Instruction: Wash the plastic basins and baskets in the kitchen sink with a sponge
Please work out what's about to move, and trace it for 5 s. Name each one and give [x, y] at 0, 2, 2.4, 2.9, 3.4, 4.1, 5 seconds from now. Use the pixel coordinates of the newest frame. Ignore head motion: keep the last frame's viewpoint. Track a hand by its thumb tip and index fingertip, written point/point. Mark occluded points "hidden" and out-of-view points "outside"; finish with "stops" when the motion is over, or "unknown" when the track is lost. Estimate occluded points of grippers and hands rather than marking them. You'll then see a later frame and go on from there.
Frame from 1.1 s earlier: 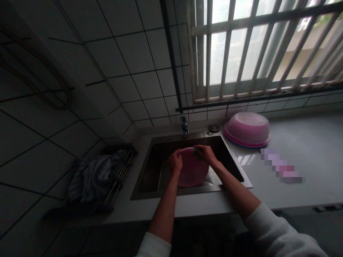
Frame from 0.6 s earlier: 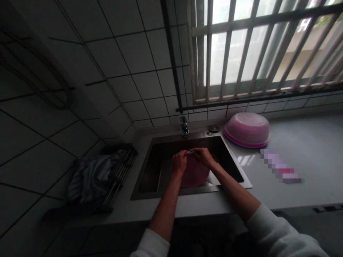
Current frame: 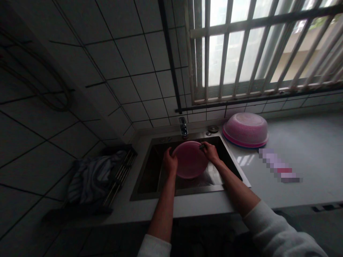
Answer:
small pink plastic basin: [190, 160] hidden [183, 167] [192, 161] [193, 164] [190, 161] [190, 162]
green scouring sponge: [202, 148] [192, 150] [197, 150] [197, 147] [197, 157] [192, 156] [205, 135]
right hand: [203, 148]/[200, 144] [193, 150]/[192, 151] [196, 148]/[195, 149] [199, 143]/[197, 144] [193, 149]/[192, 151] [193, 154]/[192, 151] [202, 144]/[201, 143]

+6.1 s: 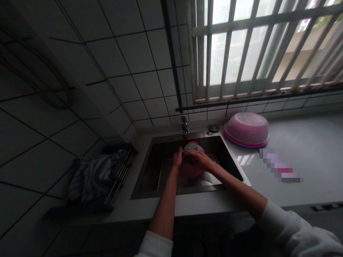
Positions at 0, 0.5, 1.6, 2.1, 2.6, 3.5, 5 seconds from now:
right hand: [191, 156]/[185, 155] [190, 156]/[186, 150] [187, 161]/[183, 154] [187, 162]/[183, 155] [186, 164]/[181, 159] [190, 158]/[186, 150] [190, 156]/[186, 150]

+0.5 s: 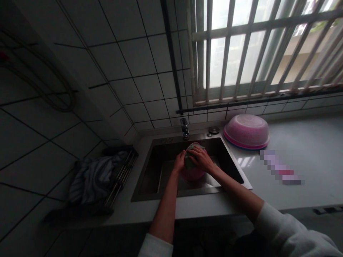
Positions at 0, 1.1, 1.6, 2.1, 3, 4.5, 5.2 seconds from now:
left hand: [186, 149]/[189, 154] [180, 148]/[185, 154] [180, 148]/[186, 154] [180, 147]/[187, 153] [179, 152]/[181, 152] unknown
right hand: [190, 157]/[186, 152] [187, 163]/[183, 156] [188, 163]/[183, 157] [186, 166]/[181, 160] [190, 160]/[186, 152] [191, 157]/[186, 152] [197, 151]/[193, 146]

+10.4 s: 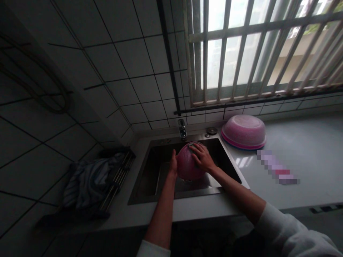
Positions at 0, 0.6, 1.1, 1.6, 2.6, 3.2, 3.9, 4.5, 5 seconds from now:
small pink plastic basin: [191, 161] [191, 162] hidden hidden [192, 160] [192, 161] [194, 161] [191, 170] [192, 163]
green scouring sponge: [193, 151] [192, 154] [196, 154] [192, 153] [189, 153] [188, 155] [198, 152] [187, 159] [190, 154]
right hand: [193, 156]/[189, 149] [194, 155]/[190, 147] [196, 152]/[192, 146] [192, 155]/[188, 149] [185, 167]/[178, 165] [190, 160]/[184, 154] [199, 149]/[197, 144] [184, 168]/[178, 162] [190, 160]/[185, 154]

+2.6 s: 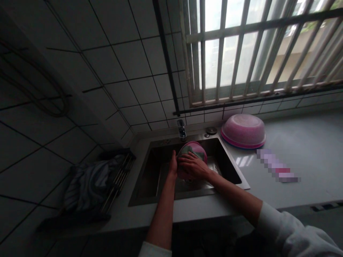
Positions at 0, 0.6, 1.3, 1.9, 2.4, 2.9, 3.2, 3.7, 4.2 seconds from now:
small pink plastic basin: [192, 161] [192, 162] [194, 161] [191, 170] [192, 163] [192, 163] [194, 161] [194, 162] hidden
green scouring sponge: [189, 153] [188, 155] [198, 152] [187, 159] [190, 155] [191, 154] [192, 153] [191, 154] [190, 155]
left hand: [175, 150]/[184, 154] [177, 149]/[186, 154] [182, 152]/[187, 157] [178, 154]/[179, 158] [179, 152]/[183, 156] stops
right hand: [185, 168]/[178, 165] [190, 161]/[184, 154] [199, 149]/[196, 144] [184, 168]/[177, 162] [189, 160]/[185, 154] [193, 155]/[189, 148] [187, 162]/[182, 157] [185, 168]/[179, 164] [186, 169]/[179, 165]

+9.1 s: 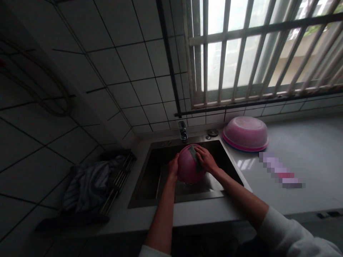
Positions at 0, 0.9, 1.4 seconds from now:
right hand: [196, 154]/[192, 148] [186, 168]/[180, 163] [186, 169]/[180, 164]

